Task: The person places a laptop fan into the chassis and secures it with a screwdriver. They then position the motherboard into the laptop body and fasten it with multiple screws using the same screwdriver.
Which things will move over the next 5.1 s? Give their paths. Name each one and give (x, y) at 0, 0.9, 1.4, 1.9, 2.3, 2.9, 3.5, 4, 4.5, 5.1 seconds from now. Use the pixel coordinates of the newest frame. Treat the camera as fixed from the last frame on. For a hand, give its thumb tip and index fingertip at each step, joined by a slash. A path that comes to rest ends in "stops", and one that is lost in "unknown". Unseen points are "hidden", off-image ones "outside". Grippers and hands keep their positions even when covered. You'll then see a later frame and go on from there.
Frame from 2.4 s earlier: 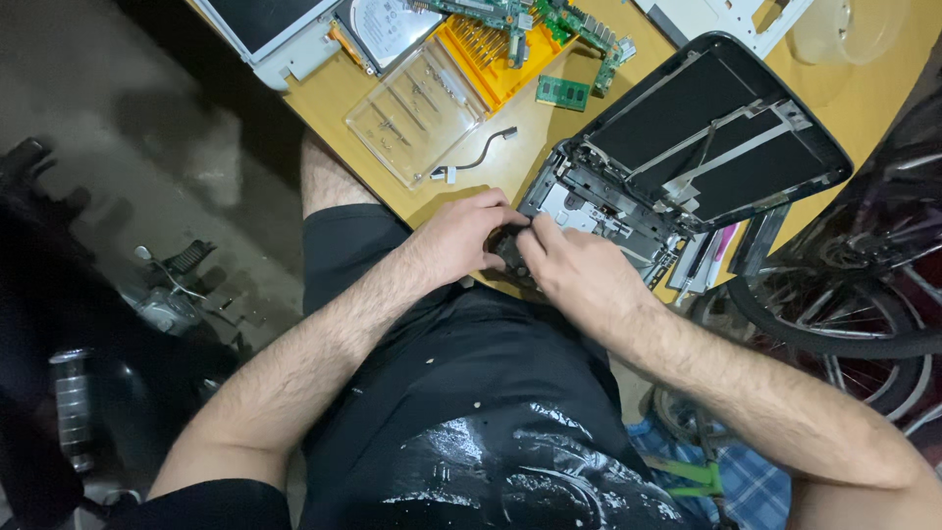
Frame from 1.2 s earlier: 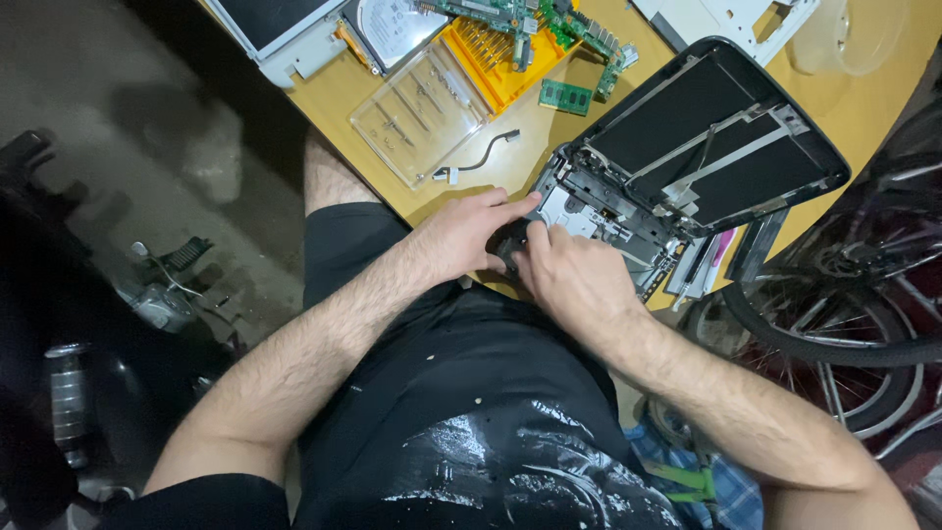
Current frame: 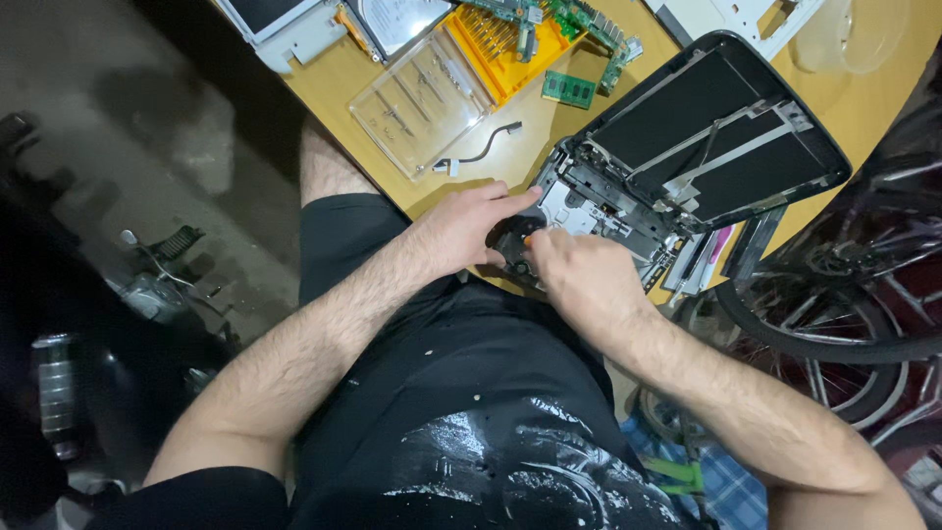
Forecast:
orange screwdriver: (528, 241) (525, 242) (526, 244) (528, 247) (531, 242) (531, 241) (531, 241) (525, 243) (572, 275) (620, 308)
left hand: (501, 266)/(537, 188) (501, 267)/(538, 188) (500, 267)/(538, 188) (500, 266)/(537, 188) (496, 266)/(536, 198) (496, 268)/(501, 245) (494, 259)/(503, 237) (493, 256)/(501, 237) (488, 252)/(511, 233) (495, 254)/(512, 234)
right hand: (539, 258)/(545, 249) (528, 251)/(547, 253) (534, 241)/(550, 246) (540, 262)/(540, 252) (550, 262)/(541, 248) (548, 260)/(540, 247) (538, 249)/(544, 240) (542, 258)/(538, 250) (543, 254)/(539, 254) (607, 305)/(605, 311)

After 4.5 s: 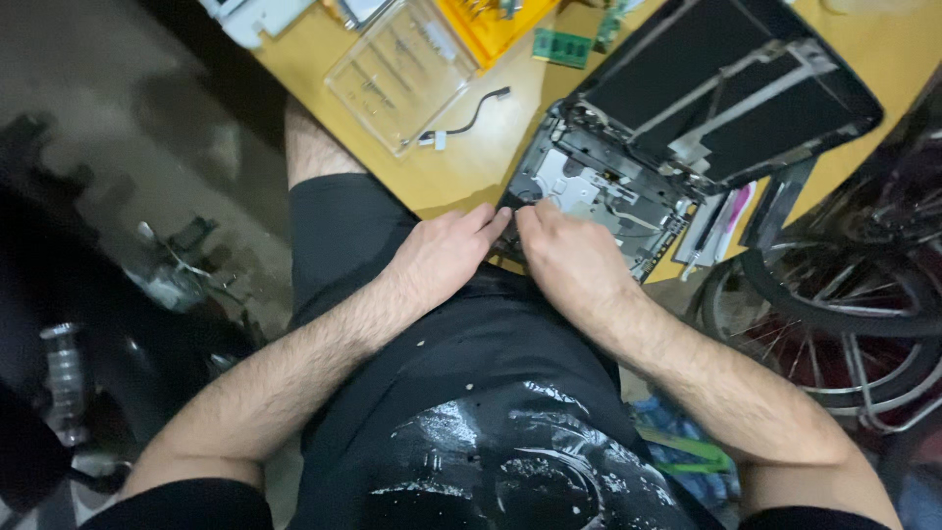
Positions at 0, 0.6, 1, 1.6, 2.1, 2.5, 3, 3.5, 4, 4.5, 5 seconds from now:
orange screwdriver: (575, 253) (631, 286) (679, 284) (690, 244) (696, 235) stops
green laptop motherboard: outside outside outside outside outside outside outside outside outside (543, 229) (633, 261)
left hand: (484, 232)/(508, 211) (493, 233)/(509, 211) (514, 196)/(502, 165) (564, 236)/(548, 226) (549, 195)/(528, 202) (547, 220)/(541, 198) (453, 48)/(447, 34) outside (388, 67)/(381, 38) (474, 201)/(487, 163) (595, 271)/(582, 236)
right hand: (541, 231)/(537, 232) (615, 283)/(613, 289) (657, 275)/(660, 285) (671, 256)/(690, 242) (659, 256)/(670, 246) (580, 252)/(582, 267) (508, 82)/(538, 19) (531, 3)/(523, 5) (508, 97)/(519, 77) (626, 164)/(627, 147) (583, 309)/(650, 237)

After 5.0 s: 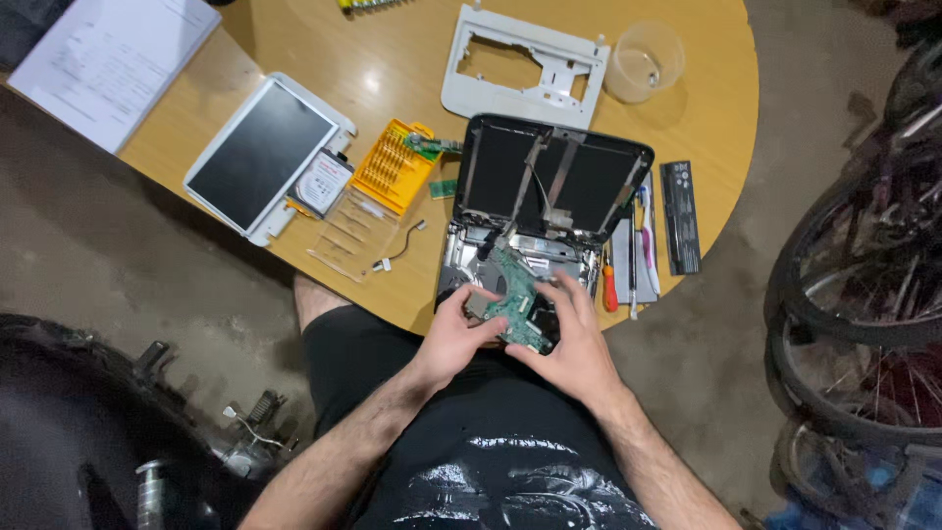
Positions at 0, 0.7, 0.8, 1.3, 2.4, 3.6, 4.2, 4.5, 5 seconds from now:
green laptop motherboard: (515, 299) (546, 315) (544, 308) (507, 295) (489, 278) (482, 278) (489, 277) stops
black laptop fan: hidden (471, 290) (474, 287) (457, 278) (460, 277) (455, 277) (456, 281) (456, 281) hidden
left hand: (506, 319)/(496, 299) (480, 305)/(478, 280) (501, 296)/(480, 285) (462, 280)/(448, 286) (462, 289)/(447, 291) (462, 295)/(452, 297) (455, 297)/(455, 266) (454, 299)/(454, 265) (503, 319)/(509, 283)
right hand: (505, 350)/(538, 283) (558, 366)/(559, 298) (561, 359)/(556, 293) (535, 332)/(512, 270) (513, 324)/(497, 265) (495, 324)/(485, 264) (556, 315)/(554, 300) (540, 295)/(532, 286) (530, 290)/(538, 291)

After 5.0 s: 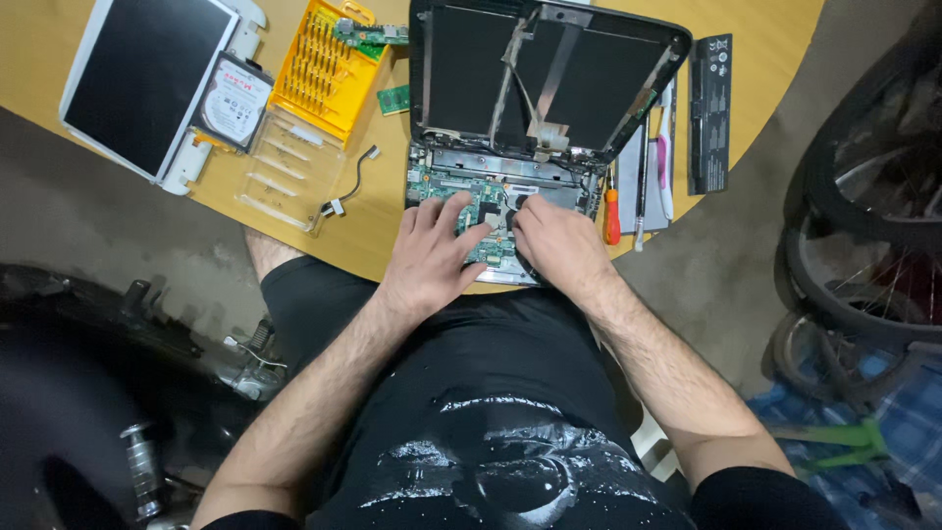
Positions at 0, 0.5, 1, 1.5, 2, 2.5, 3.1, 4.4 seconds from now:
left hand: (484, 266)/(487, 228) (489, 262)/(490, 221) (491, 268)/(487, 232) (488, 266)/(487, 223) (475, 248)/(477, 217) (424, 234)/(424, 212) (428, 227)/(427, 201) (417, 244)/(396, 259)
right hand: (516, 229)/(524, 228) (513, 224)/(517, 199) (507, 199)/(508, 196) (527, 225)/(530, 216) (518, 230)/(511, 218) (551, 220)/(543, 204) (495, 207)/(495, 182) (614, 227)/(624, 224)

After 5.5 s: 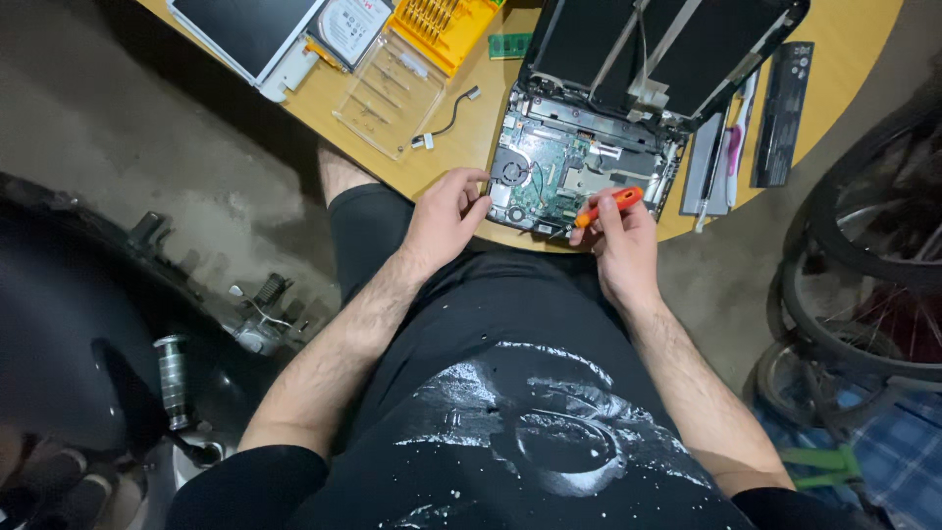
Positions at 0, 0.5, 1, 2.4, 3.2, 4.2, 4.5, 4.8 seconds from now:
orange screwdriver: (603, 209) (589, 219) (534, 183) (626, 164) (511, 103) (441, 77) (436, 74) (431, 75)
left hand: (483, 201)/(485, 177) (493, 204)/(482, 190) (465, 202)/(456, 203) (410, 129)/(363, 87) (419, 119)/(380, 71) (428, 114)/(383, 75) stops
right hand: (609, 196)/(596, 199) (582, 215)/(585, 203) (527, 184)/(534, 170) (630, 148)/(622, 156) (520, 99)/(516, 96) (428, 84)/(444, 75) (426, 80)/(439, 73) (421, 82)/(432, 73)

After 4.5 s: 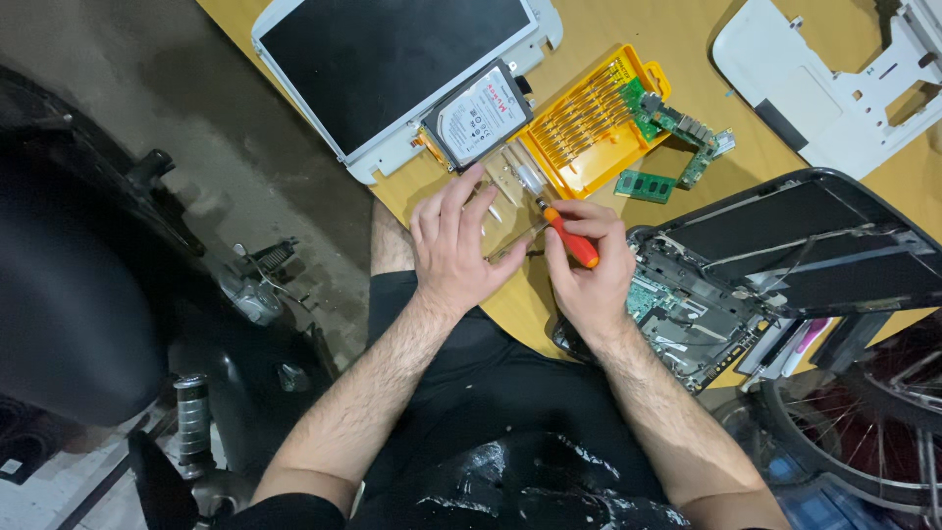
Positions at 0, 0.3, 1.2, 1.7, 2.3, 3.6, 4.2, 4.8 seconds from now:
orange screwdriver: (568, 237) (562, 235) (649, 275) (701, 334) (719, 355) (752, 404) (710, 376) (684, 376)
left hand: (529, 234)/(496, 189) (528, 234)/(496, 190) (536, 235)/(499, 191) (616, 325)/(612, 291) (714, 371)/(725, 371) (701, 375)/(705, 369) (584, 311)/(597, 309) (598, 331)/(606, 335)
right hand: (550, 226)/(568, 227) (543, 224)/(560, 224) (654, 273)/(656, 267) (723, 329)/(705, 322) (745, 353)/(721, 344) (739, 390)/(756, 393) (700, 363)/(716, 367) (671, 364)/(685, 365)

